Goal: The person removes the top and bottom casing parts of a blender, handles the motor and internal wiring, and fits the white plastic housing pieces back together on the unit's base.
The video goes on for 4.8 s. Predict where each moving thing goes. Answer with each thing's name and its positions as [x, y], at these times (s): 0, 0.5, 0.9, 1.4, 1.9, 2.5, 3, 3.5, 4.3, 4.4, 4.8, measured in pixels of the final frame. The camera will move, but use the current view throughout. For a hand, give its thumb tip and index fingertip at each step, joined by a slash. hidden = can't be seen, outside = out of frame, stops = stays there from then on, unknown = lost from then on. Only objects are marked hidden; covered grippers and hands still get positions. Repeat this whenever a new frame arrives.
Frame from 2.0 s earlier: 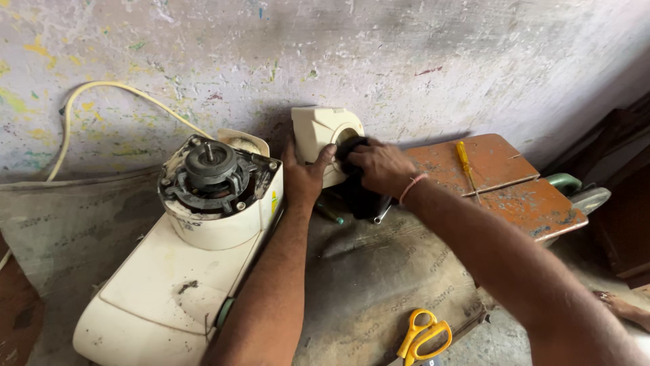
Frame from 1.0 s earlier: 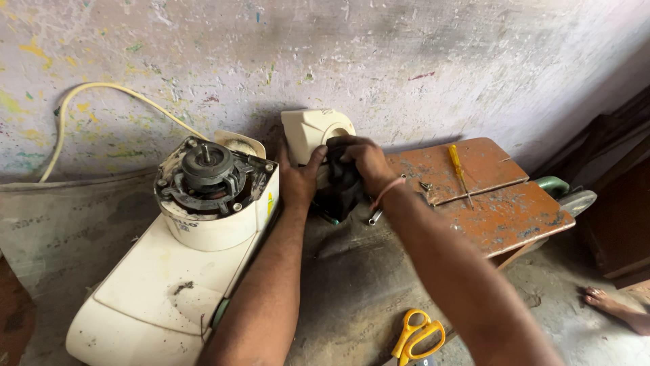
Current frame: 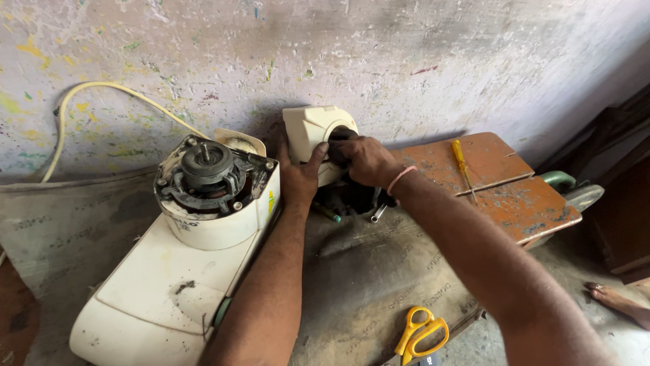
cream plastic motor cover with round socket: [318, 136] [318, 136] [316, 137] [319, 140] [337, 127] [350, 126] [345, 148] [379, 117] [183, 120] [185, 128] [192, 140]
black cleaning rag: [355, 188] [354, 188] [385, 181] [373, 168] [383, 180] stops
left hand: [325, 148]/[285, 134] [324, 148]/[285, 133] [323, 148]/[284, 133] [324, 148]/[281, 132] [311, 142]/[293, 117] [308, 161]/[302, 128] [265, 185]/[240, 146] [181, 158]/[136, 110] [129, 150]/[98, 105] [131, 152]/[110, 111] [137, 156]/[127, 122]
right hand: [355, 161]/[341, 156] [350, 168]/[333, 147] [335, 167]/[336, 155] [387, 142]/[382, 134] [396, 135]/[392, 109] [371, 187]/[421, 117] [357, 187]/[381, 134] [407, 154]/[415, 108] [256, 149]/[251, 96] [256, 149]/[256, 103] [262, 160]/[262, 122]

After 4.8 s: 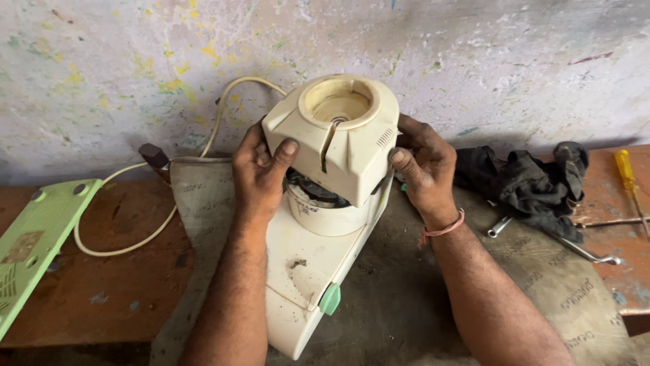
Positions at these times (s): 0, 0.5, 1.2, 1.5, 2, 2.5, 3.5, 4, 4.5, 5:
cream plastic motor cover with round socket: [332, 134] [329, 139] [358, 173] [384, 118] [338, 130] [332, 135] [347, 141] [338, 149] stops
left hand: [291, 145]/[282, 116] [289, 148]/[285, 126] [320, 160]/[278, 70] [361, 190]/[303, 97] [268, 119]/[272, 93] [262, 118]/[279, 103] [272, 113]/[308, 103] [259, 114]/[304, 107] [263, 113]/[301, 103] [270, 119]/[307, 106]
right hand: [393, 157]/[394, 119] [394, 156]/[391, 122] [431, 181]/[402, 118] [461, 160]/[418, 112] [385, 191]/[399, 187] [383, 183]/[400, 167] [377, 202]/[423, 99] [374, 199]/[407, 108] [369, 188]/[414, 106] [371, 197]/[403, 110]

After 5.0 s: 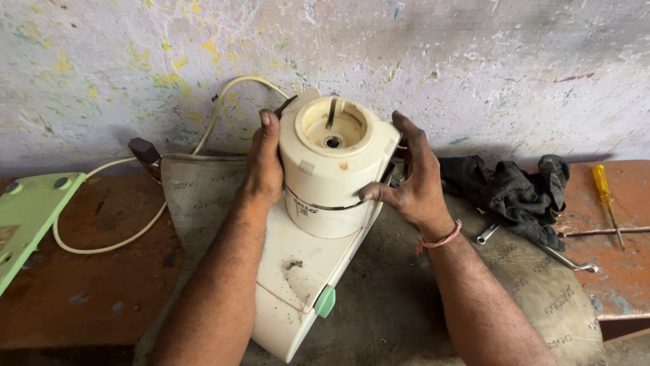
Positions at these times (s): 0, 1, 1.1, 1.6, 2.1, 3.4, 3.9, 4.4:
cream plastic motor cover with round socket: [335, 147] [354, 118] [341, 135] [337, 149] stops
left hand: [264, 116]/[301, 105] [273, 147]/[278, 77] [283, 150]/[281, 84] [289, 154]/[284, 106] [293, 151]/[287, 109] [282, 141]/[296, 111] [277, 143]/[294, 106] [284, 136]/[299, 110]
right hand: [365, 200]/[398, 115] [410, 149]/[432, 95] [387, 180]/[416, 111] [375, 186]/[398, 121] [374, 192]/[393, 123] [365, 195]/[387, 130] [364, 193]/[388, 129] [367, 198]/[387, 130]

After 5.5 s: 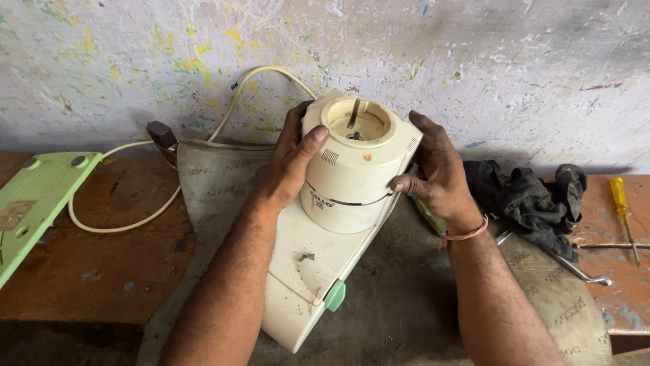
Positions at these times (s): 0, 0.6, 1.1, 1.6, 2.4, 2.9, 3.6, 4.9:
left hand: [320, 131]/[316, 101] [322, 131]/[322, 99] [320, 126]/[327, 100] [319, 128]/[326, 97] [327, 128]/[330, 98] [328, 125]/[329, 97] [328, 130]/[327, 99] [318, 131]/[323, 114]
right hand: [397, 186]/[412, 117] [423, 155]/[424, 120] [418, 161]/[412, 140] [416, 158]/[413, 139] [414, 167]/[414, 147] [411, 172]/[414, 155] [402, 196]/[429, 109] [388, 194]/[411, 123]

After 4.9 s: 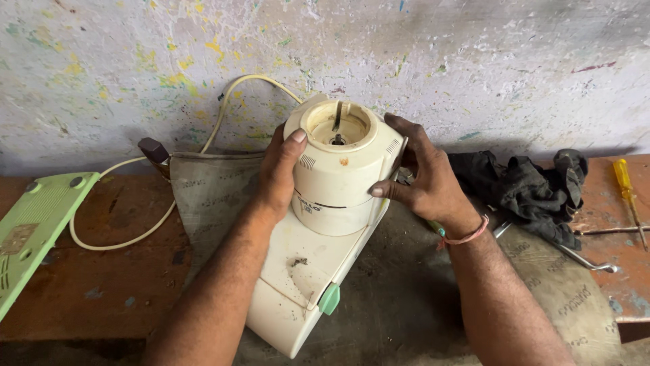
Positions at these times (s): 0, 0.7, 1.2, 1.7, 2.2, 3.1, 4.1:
cream plastic motor cover with round socket: [342, 148] [345, 149] [347, 149] [358, 160] [357, 163] [339, 163] [339, 173]
left hand: [297, 136]/[306, 118] [300, 136]/[304, 116] [307, 135]/[270, 99] [389, 157]/[333, 89] [389, 158]/[333, 95] [296, 110]/[294, 87] [247, 250]/[243, 251]
right hand: [371, 193]/[390, 121] [374, 191]/[385, 118] [392, 189]/[413, 103] [417, 140]/[393, 141] [420, 139]/[392, 145] [308, 115]/[313, 71] [290, 159]/[310, 101]

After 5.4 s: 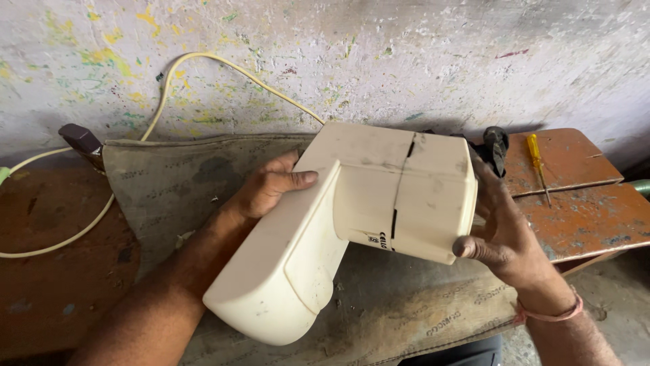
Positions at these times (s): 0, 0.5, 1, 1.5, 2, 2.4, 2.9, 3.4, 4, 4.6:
cream plastic motor cover with round socket: [437, 195] [378, 176] [307, 162] [290, 136] [294, 139] [311, 187] hidden hidden hidden hidden
cream blender base with motor, green knob and cord: [315, 219] [285, 225] [240, 241] [274, 224] [271, 225] [230, 223] [258, 226] [251, 238] [274, 221] [337, 235]
left hand: [312, 175]/[322, 169] [276, 203]/[280, 174] [264, 186]/[224, 142] [268, 183]/[227, 167] [267, 174]/[222, 153] [292, 144]/[260, 109] [350, 188]/[314, 139] [364, 172]/[342, 169] [247, 201]/[256, 200] [264, 153]/[291, 169]
right hand: [466, 251]/[471, 159] [403, 204]/[382, 139] [316, 174]/[295, 140] [287, 126]/[275, 115] [292, 119]/[281, 118] [315, 162]/[293, 162] [338, 197]/[335, 188] [352, 130]/[349, 109] [357, 134]/[351, 139] [396, 171]/[387, 164]

